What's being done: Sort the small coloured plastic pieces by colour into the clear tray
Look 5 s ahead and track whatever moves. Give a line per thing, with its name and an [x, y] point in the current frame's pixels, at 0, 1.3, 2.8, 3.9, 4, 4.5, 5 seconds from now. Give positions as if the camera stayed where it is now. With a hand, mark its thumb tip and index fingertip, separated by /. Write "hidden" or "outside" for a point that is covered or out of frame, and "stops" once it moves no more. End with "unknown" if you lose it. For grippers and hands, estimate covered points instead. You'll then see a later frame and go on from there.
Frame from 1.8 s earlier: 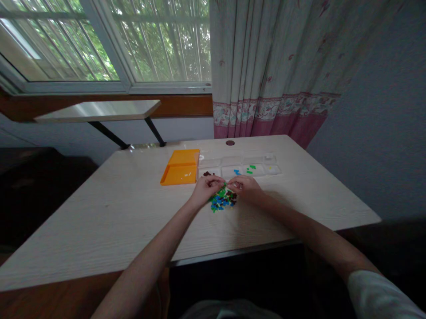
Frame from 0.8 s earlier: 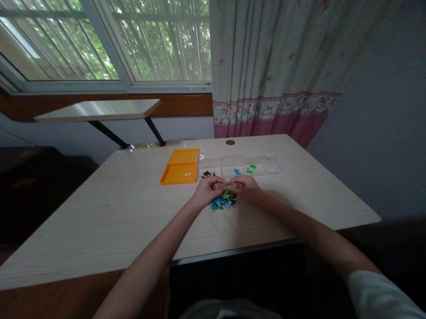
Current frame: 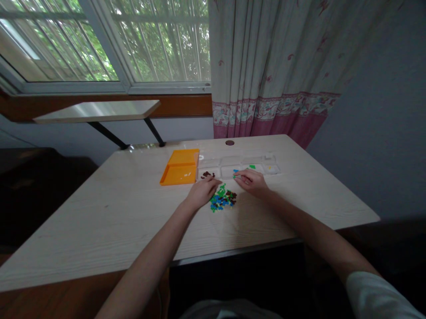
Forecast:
small green plastic piece: [235, 177] [240, 174] [235, 177] [245, 169] [245, 169] [255, 166] hidden
right hand: [236, 179]/[234, 176] [241, 176]/[238, 173] [236, 179]/[236, 177] [246, 172]/[244, 169] [246, 171]/[244, 168] [258, 166]/[257, 165] [229, 186]/[228, 181]

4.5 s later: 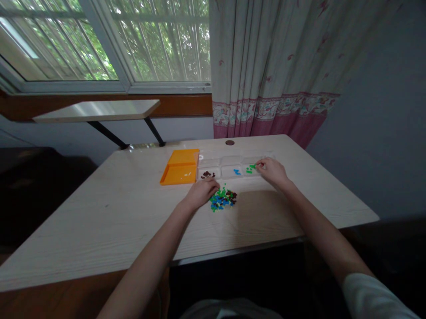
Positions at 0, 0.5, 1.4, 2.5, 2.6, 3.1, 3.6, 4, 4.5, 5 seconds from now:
small green plastic piece: hidden hidden [234, 176] [243, 170] [244, 169] [252, 165] hidden hidden hidden hidden
small green plastic piece: hidden hidden hidden hidden hidden hidden hidden [227, 183] [232, 180] [243, 169]
left hand: [217, 188]/[219, 189] [221, 186]/[222, 186] [217, 189]/[226, 186] [216, 189]/[217, 191] [215, 189]/[217, 189] [214, 190]/[218, 186] [216, 184]/[218, 184] [226, 184]/[225, 183] [218, 184]/[218, 184] [215, 189]/[217, 187]
right hand: [257, 166]/[257, 165] [229, 185]/[227, 181] [236, 176]/[234, 174] [245, 173]/[242, 170] [246, 171]/[244, 168] [254, 167]/[252, 162] [238, 178]/[234, 176] [228, 186]/[228, 184] [234, 182]/[233, 181] [245, 170]/[243, 170]

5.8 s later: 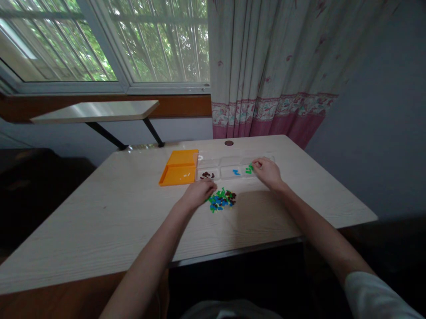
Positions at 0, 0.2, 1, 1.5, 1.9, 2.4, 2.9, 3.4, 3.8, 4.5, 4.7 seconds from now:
small white plastic piece: hidden hidden [225, 183] [227, 182] [225, 182] [217, 178] [216, 177] [186, 169] [183, 173] [185, 175] [185, 175]
left hand: [214, 189]/[216, 191] [218, 182]/[218, 184] [226, 182]/[226, 186] [227, 184]/[226, 184] [225, 183]/[226, 183] [217, 179]/[217, 178] [215, 177]/[216, 177] [186, 168]/[186, 169] [180, 174]/[182, 172] [222, 186]/[224, 185] [225, 186]/[225, 185]
right hand: [255, 164]/[254, 163] [247, 168]/[244, 167] [228, 185]/[227, 184] [229, 182]/[228, 182] [229, 183]/[228, 183] [237, 189]/[234, 192] [238, 190]/[234, 193] [240, 189]/[237, 188] [238, 187]/[236, 188] [227, 186]/[227, 185] [228, 186]/[227, 185]

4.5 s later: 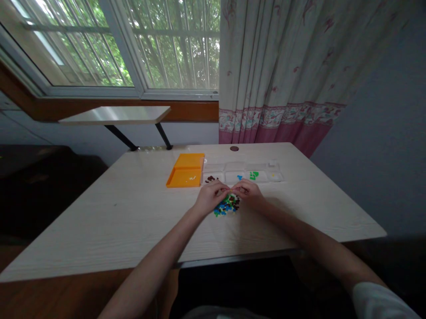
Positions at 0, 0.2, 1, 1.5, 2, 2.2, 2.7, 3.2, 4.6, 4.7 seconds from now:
small yellow plastic piece: [230, 190] [230, 189] [232, 189] [234, 190] [249, 178] [249, 177] [263, 171] [279, 173] hidden hidden
left hand: [228, 191]/[229, 191] [230, 191]/[230, 191] [232, 192]/[231, 192] [233, 193]/[230, 192] [211, 203]/[209, 203] [213, 208]/[209, 205] [209, 203]/[210, 203] [208, 203]/[209, 204] [210, 192]/[204, 194] [211, 195]/[205, 197]
right hand: [232, 191]/[232, 190] [233, 192]/[232, 190] [234, 192]/[232, 190] [235, 193]/[234, 192] [250, 180]/[248, 179] [251, 180]/[249, 179] [266, 173]/[263, 172] [281, 172]/[280, 173] [242, 186]/[241, 183] [244, 184]/[244, 180]

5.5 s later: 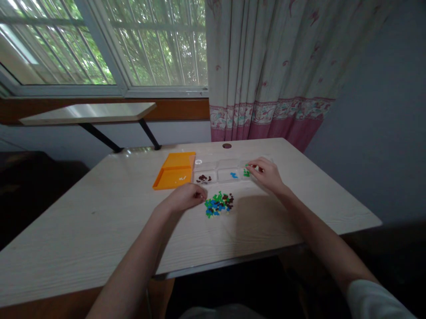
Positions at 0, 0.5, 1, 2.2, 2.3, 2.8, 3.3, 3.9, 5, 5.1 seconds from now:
small yellow plastic piece: hidden hidden [222, 189] [221, 191] [222, 191] [228, 185] [240, 173] [240, 173] [272, 167] [271, 167]
left hand: [202, 199]/[204, 202] [204, 198]/[206, 202] [222, 191]/[222, 189] [222, 193]/[220, 193] [222, 193]/[220, 193] [218, 193]/[218, 192] [208, 202]/[208, 205] [206, 198]/[211, 201] [207, 195]/[207, 198] [208, 194]/[207, 198]
right hand: [248, 168]/[246, 166] [254, 169]/[253, 170] [223, 190]/[221, 190] [225, 194]/[223, 192] [224, 194]/[223, 193] [230, 188]/[229, 187] [242, 176]/[240, 175] [242, 176]/[239, 175] [275, 166]/[274, 166] [273, 165]/[271, 165]

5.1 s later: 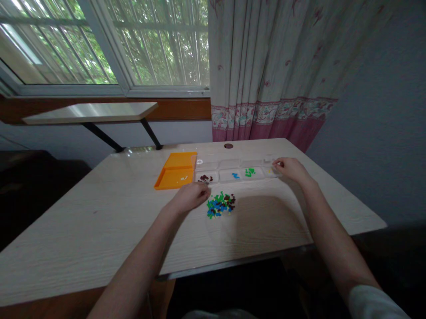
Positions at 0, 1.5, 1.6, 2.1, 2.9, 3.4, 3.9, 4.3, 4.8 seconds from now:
small yellow plastic piece: hidden [240, 174] [240, 174] [242, 173] [258, 164] [274, 169] hidden hidden hidden
left hand: [209, 194]/[209, 198] [210, 195]/[210, 196] [211, 196]/[211, 198] [208, 194]/[209, 196] [206, 190]/[206, 193] [205, 191]/[206, 193] [205, 192]/[207, 193] [207, 194]/[208, 195] [216, 191]/[217, 191]
right hand: [276, 165]/[273, 165] [242, 176]/[241, 176] [242, 176]/[241, 176] [243, 176]/[241, 175] [259, 165]/[257, 164] [277, 169]/[276, 169] [245, 177]/[244, 177] [234, 189]/[232, 189] [229, 191]/[228, 191]

